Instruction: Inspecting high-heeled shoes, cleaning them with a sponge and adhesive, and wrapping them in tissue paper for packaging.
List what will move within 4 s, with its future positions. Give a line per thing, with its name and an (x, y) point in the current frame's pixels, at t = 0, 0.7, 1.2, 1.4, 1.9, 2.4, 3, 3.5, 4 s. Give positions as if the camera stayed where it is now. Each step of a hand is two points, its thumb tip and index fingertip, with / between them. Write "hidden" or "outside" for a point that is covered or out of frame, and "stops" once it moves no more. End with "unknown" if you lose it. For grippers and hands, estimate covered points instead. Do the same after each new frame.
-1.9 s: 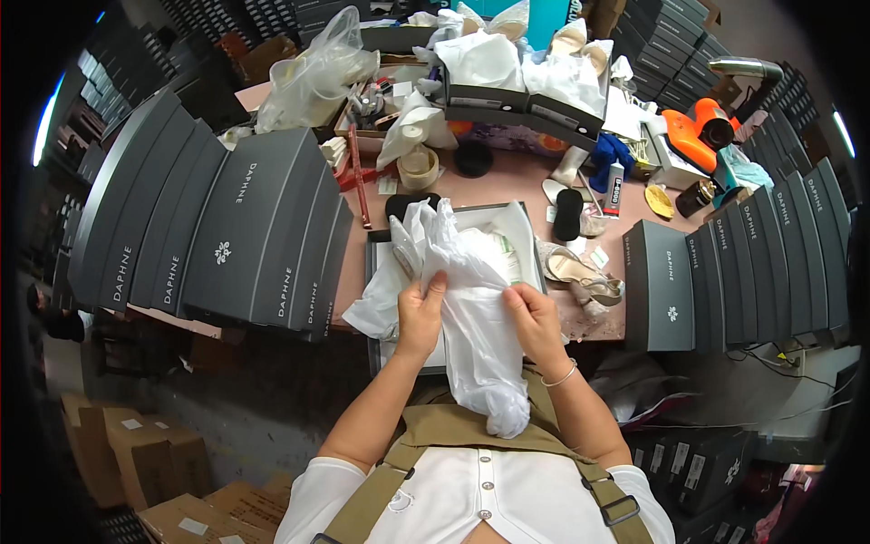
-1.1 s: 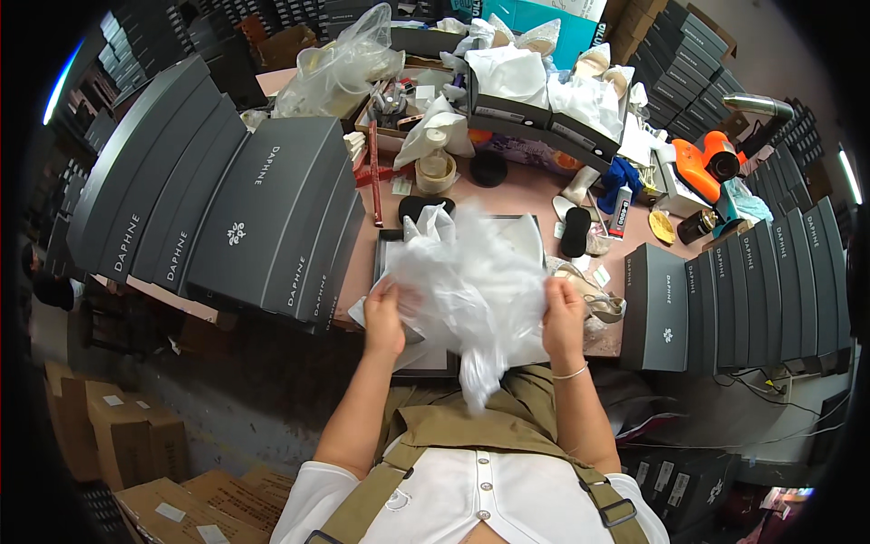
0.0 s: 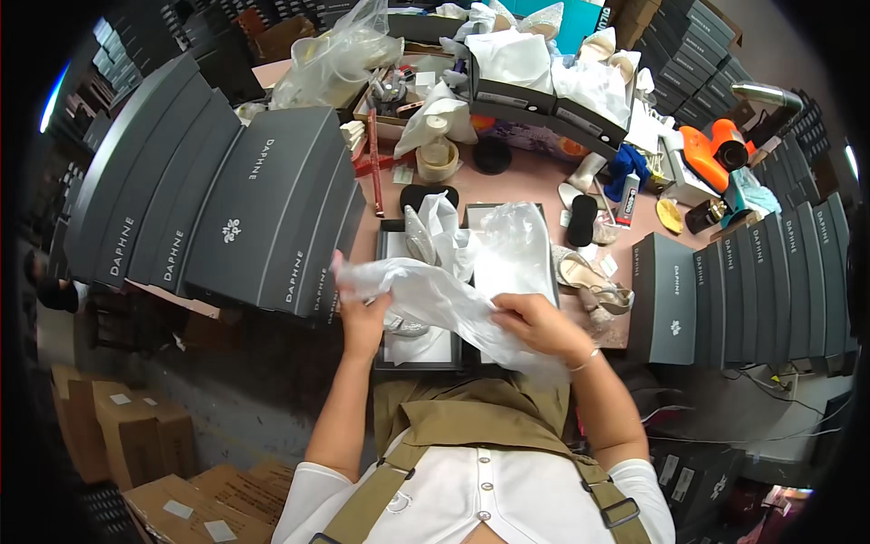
translucent white wrapping sheet: (446, 305) (482, 322) (495, 338) (483, 345) (483, 349) (461, 335) (473, 332) (555, 287) (556, 280)
glittery silver high-heeled shoe: (412, 253) (412, 253) (412, 253) (412, 253) (412, 253) (412, 253) (412, 253) (421, 286) (408, 277)
left hand: (397, 290)/(355, 255) (380, 290)/(380, 287) (379, 312)/(382, 301) (372, 310)/(381, 298) (366, 306)/(373, 306) (379, 319)/(393, 307) (385, 324)/(408, 292) (418, 298)/(416, 295) (419, 296)/(421, 289)
right hand: (496, 322)/(496, 315) (583, 328)/(586, 313) (607, 321)/(599, 311) (584, 347)/(583, 325) (610, 361)/(611, 356) (492, 345)/(491, 322) (524, 354)/(532, 292) (566, 323)/(562, 318) (572, 308)/(572, 277)

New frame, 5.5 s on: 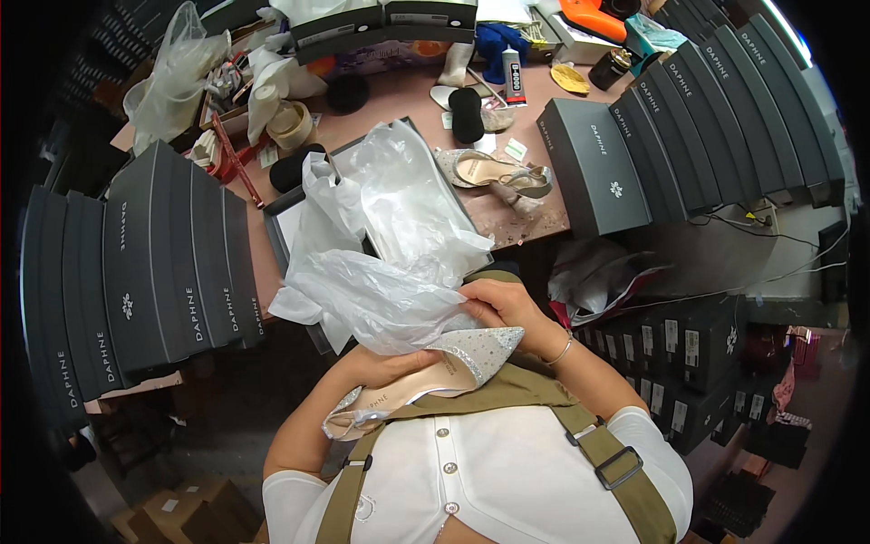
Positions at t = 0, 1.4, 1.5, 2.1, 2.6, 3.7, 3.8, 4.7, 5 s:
translucent white wrapping sheet: (394, 302) (390, 312) (403, 321) (407, 318) (404, 284) (407, 283) (408, 298) (374, 280) (357, 249)
glittery silver high-heeled shoe: (424, 377) (375, 365) (371, 370) (375, 380) (384, 355) (412, 325) (413, 324) (405, 333) (392, 315)
left hand: (433, 360)/(437, 335) (395, 308)/(394, 268) (392, 311)/(389, 272) (392, 318)/(391, 279) (375, 302)/(379, 262) (377, 279)/(353, 253) (378, 280)/(355, 254) (367, 297)/(346, 253) (367, 287)/(342, 246)
right hand: (465, 306)/(462, 295) (432, 325)/(408, 300) (482, 374)/(444, 343) (456, 270)/(444, 248) (417, 319)/(418, 312) (356, 240)/(363, 234) (359, 259)/(364, 250) (407, 309)/(390, 296) (381, 270)/(362, 234)

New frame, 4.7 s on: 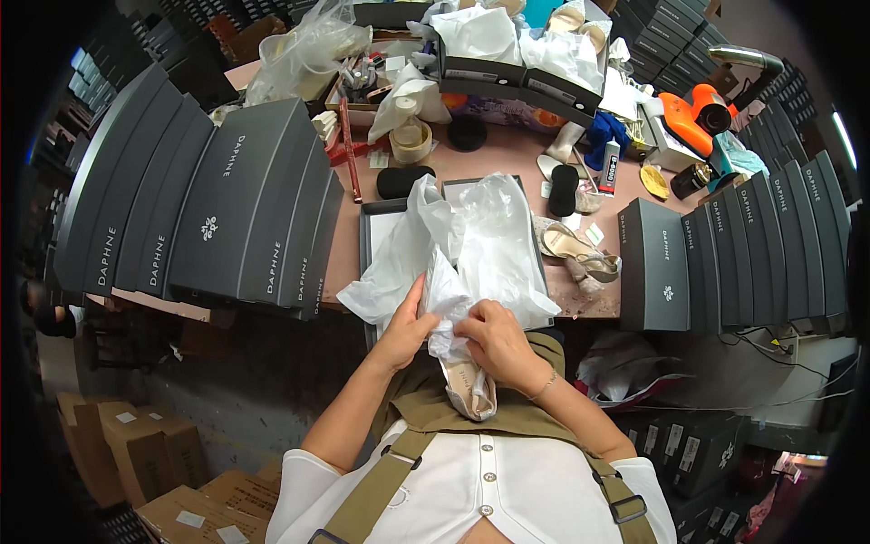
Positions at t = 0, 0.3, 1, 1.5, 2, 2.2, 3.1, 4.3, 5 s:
translucent white wrapping sheet: (447, 306) (440, 273) (454, 278) (465, 285) (425, 267) (383, 214) stops
translucent white wrapping sheet: (496, 245) (496, 245) (496, 245) (496, 245) (496, 245) (508, 244) (563, 292) (490, 298) (473, 286)
glittery silver high-heeled shoe: (461, 360) (454, 341) (462, 345) (441, 347) (416, 326) (394, 253) stops
left hand: (439, 319)/(430, 274) (443, 309)/(430, 266) (454, 304)/(447, 272) (460, 303)/(461, 266) (409, 291)/(406, 252) (436, 262)/(427, 223) (415, 235)/(415, 223) (357, 278)/(364, 271) (379, 293)/(389, 265)
right hand: (471, 340)/(462, 324) (458, 300)/(456, 262) (475, 322)/(479, 277) (481, 284)/(475, 238) (451, 296)/(462, 244) (510, 294)/(520, 264) (553, 278)/(555, 236) (596, 307)/(595, 294) (552, 301)/(546, 271)

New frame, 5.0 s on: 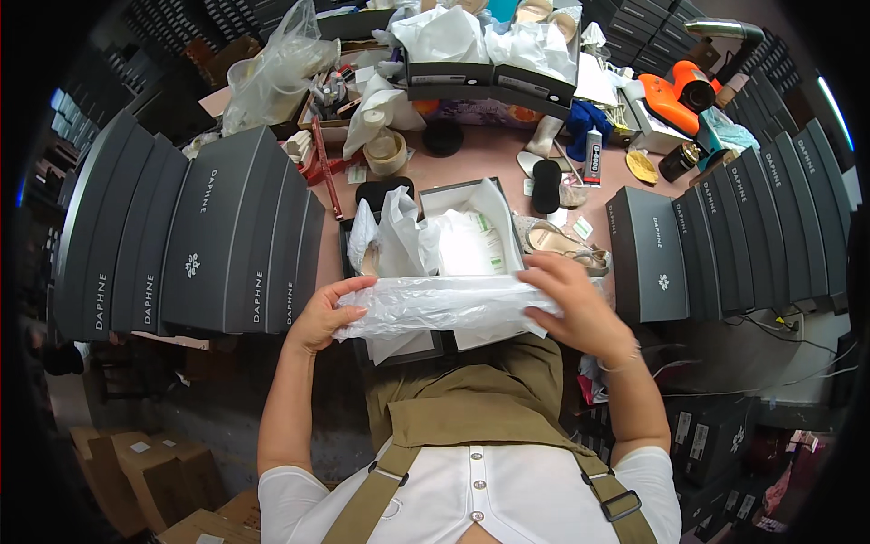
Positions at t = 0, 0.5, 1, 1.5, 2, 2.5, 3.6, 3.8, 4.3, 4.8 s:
translucent white wrapping sheet: (446, 305) (434, 315) (465, 320) (464, 326) (501, 271) (502, 256) (559, 241) (573, 241) (595, 295) (420, 267)
glittery silver high-heeled shoe: (561, 245) (561, 245) (561, 245) (561, 245) (561, 245) (561, 245) (561, 245) (561, 245) (484, 254) (471, 404)
left hand: (364, 311)/(373, 282) (363, 337)/(388, 293) (365, 270)/(365, 271) (376, 265)/(374, 265) (361, 241)/(420, 212) (479, 269)/(481, 248) (408, 240)/(412, 240) (479, 280)/(485, 280) (523, 267)/(536, 259) (436, 377)/(484, 373)
right hand: (538, 306)/(529, 276) (494, 299)/(482, 259) (517, 332)/(526, 315) (568, 338)/(570, 302) (517, 280)/(519, 280) (532, 280)/(534, 271) (581, 256)/(577, 246) (591, 259)/(588, 256) (592, 316)/(587, 306) (487, 321)/(447, 293)

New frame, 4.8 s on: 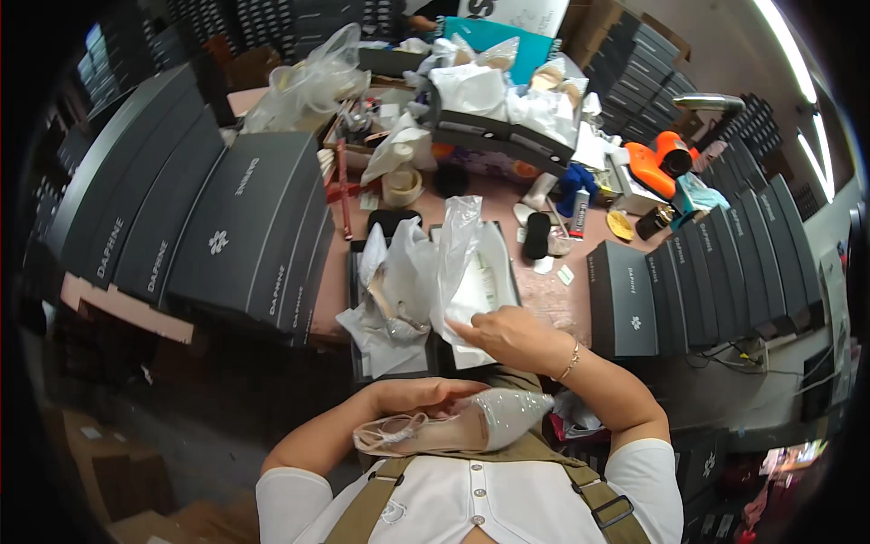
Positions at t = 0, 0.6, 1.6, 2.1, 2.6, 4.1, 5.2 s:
translucent white wrapping sheet: (458, 272) (460, 323) (470, 343) (451, 336) (443, 344) (446, 343) (489, 349)
glittery silver high-heeled shoe: (455, 427) (474, 414) (478, 404) (472, 384) (462, 382) (481, 376) (464, 393)
left hand: (446, 382)/(481, 387) (441, 363)/(441, 342) (483, 395)/(489, 371) (457, 375)/(465, 353) (442, 372)/(446, 357) (451, 382)/(458, 366) (452, 354)/(461, 334)
right hand: (490, 338)/(457, 310) (509, 375)/(493, 359) (525, 382)/(514, 357) (523, 375)/(518, 355) (531, 366)/(532, 360) (524, 356)/(511, 347) (495, 386)/(495, 379)

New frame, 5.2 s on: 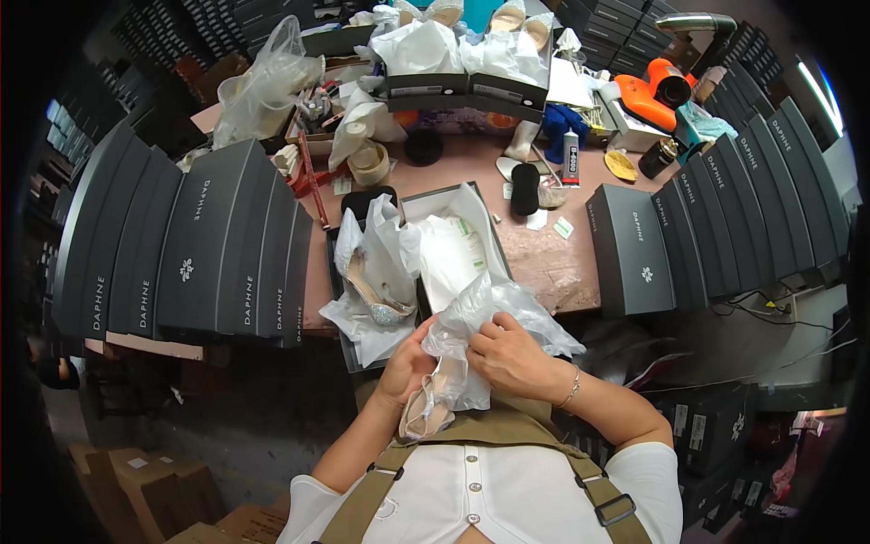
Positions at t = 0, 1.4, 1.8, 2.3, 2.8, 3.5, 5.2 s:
translucent white wrapping sheet: (348, 238) (348, 238) (348, 238) (348, 238) (348, 238) (348, 238) (408, 380)
translucent white wrapping sheet: (473, 326) (443, 297) (446, 304) (428, 287) (433, 286) (443, 281) (465, 363)
glittery silver high-heeled shoe: (363, 282) (363, 282) (363, 282) (363, 282) (363, 282) (363, 282) (407, 310)
glittery silver high-heeled shoe: (442, 381) (455, 374) (456, 364) (448, 355) (448, 354) (437, 341) (461, 298)
left hand: (432, 337)/(445, 312) (420, 314)/(421, 290) (442, 325)/(427, 283) (430, 321)/(413, 279) (432, 313)/(423, 280) (440, 310)/(440, 268) (403, 298)/(421, 290)
right hand: (483, 366)/(482, 359) (439, 354)/(433, 340) (466, 355)/(457, 328) (449, 320)/(449, 278) (461, 325)/(456, 277) (471, 259)/(468, 232) (469, 287)/(451, 287)

